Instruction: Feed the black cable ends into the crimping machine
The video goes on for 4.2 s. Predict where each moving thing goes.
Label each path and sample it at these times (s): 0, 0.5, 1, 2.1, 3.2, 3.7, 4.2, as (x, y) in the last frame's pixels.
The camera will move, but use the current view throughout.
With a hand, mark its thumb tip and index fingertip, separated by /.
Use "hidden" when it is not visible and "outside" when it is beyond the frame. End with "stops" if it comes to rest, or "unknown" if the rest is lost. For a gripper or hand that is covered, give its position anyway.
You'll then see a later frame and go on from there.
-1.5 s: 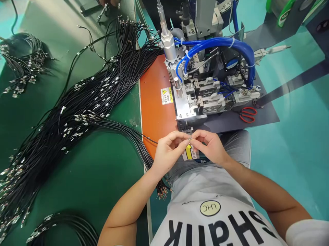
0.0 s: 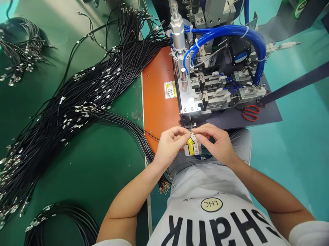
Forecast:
single black cable: (148, 133) (148, 133) (150, 130) (151, 117) stops
left hand: (193, 134)/(189, 136) (193, 134)/(190, 137) (190, 139)/(194, 136) (184, 124)/(190, 121) (185, 126)/(191, 120) stops
right hand: (197, 136)/(192, 132) (195, 136)/(193, 136) (202, 131)/(202, 134) (196, 118)/(197, 122) stops

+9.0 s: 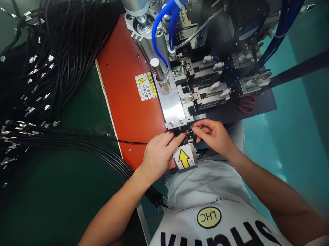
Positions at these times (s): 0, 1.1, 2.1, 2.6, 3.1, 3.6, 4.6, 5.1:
right hand: (192, 129)/(192, 128) (192, 131)/(191, 131) (191, 131)/(192, 132) (192, 130)/(192, 131) (192, 130)/(192, 132) (192, 130)/(192, 131) (193, 134)/(193, 135) (193, 131)/(192, 131)

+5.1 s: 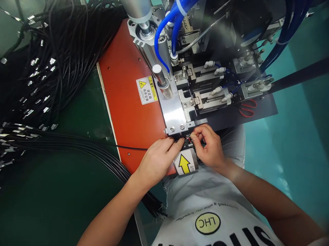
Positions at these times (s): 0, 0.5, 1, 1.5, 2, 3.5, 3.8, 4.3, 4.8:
left hand: (175, 149)/(183, 140) (172, 148)/(182, 140) (172, 148)/(183, 140) (173, 149)/(183, 140) (172, 149)/(183, 142) (175, 151)/(184, 142) (176, 151)/(183, 142) (175, 151)/(183, 143) (166, 161)/(173, 148)
right hand: (194, 136)/(194, 137) (193, 136)/(193, 137) (193, 135)/(193, 137) (190, 135)/(192, 137) (191, 145)/(192, 144) (191, 136)/(192, 138) (190, 136)/(192, 142) (199, 140)/(195, 135) (200, 138)/(197, 141)

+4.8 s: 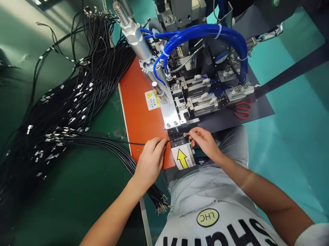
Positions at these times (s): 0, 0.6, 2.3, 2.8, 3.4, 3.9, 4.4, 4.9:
single black cable: (132, 143) (129, 143) (135, 149) (135, 149) (135, 149) hidden hidden hidden
small bundle of black cables: (80, 139) (80, 139) (80, 139) (80, 139) (71, 146) (67, 154) (33, 181) (5, 165)

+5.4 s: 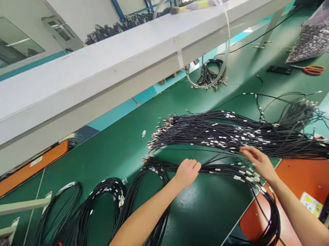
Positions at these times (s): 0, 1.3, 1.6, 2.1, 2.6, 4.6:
small bundle of black cables: (234, 172) (217, 170) stops
left hand: (199, 170)/(198, 169) (174, 119)/(174, 117) (173, 122)/(176, 122) (167, 124)/(170, 125) (173, 104)/(173, 104) (220, 199)/(229, 243)
right hand: (247, 154)/(240, 150) (218, 133)/(216, 130) (217, 127)/(219, 121) (198, 145)/(196, 147) (199, 138)/(196, 139) outside/(261, 226)

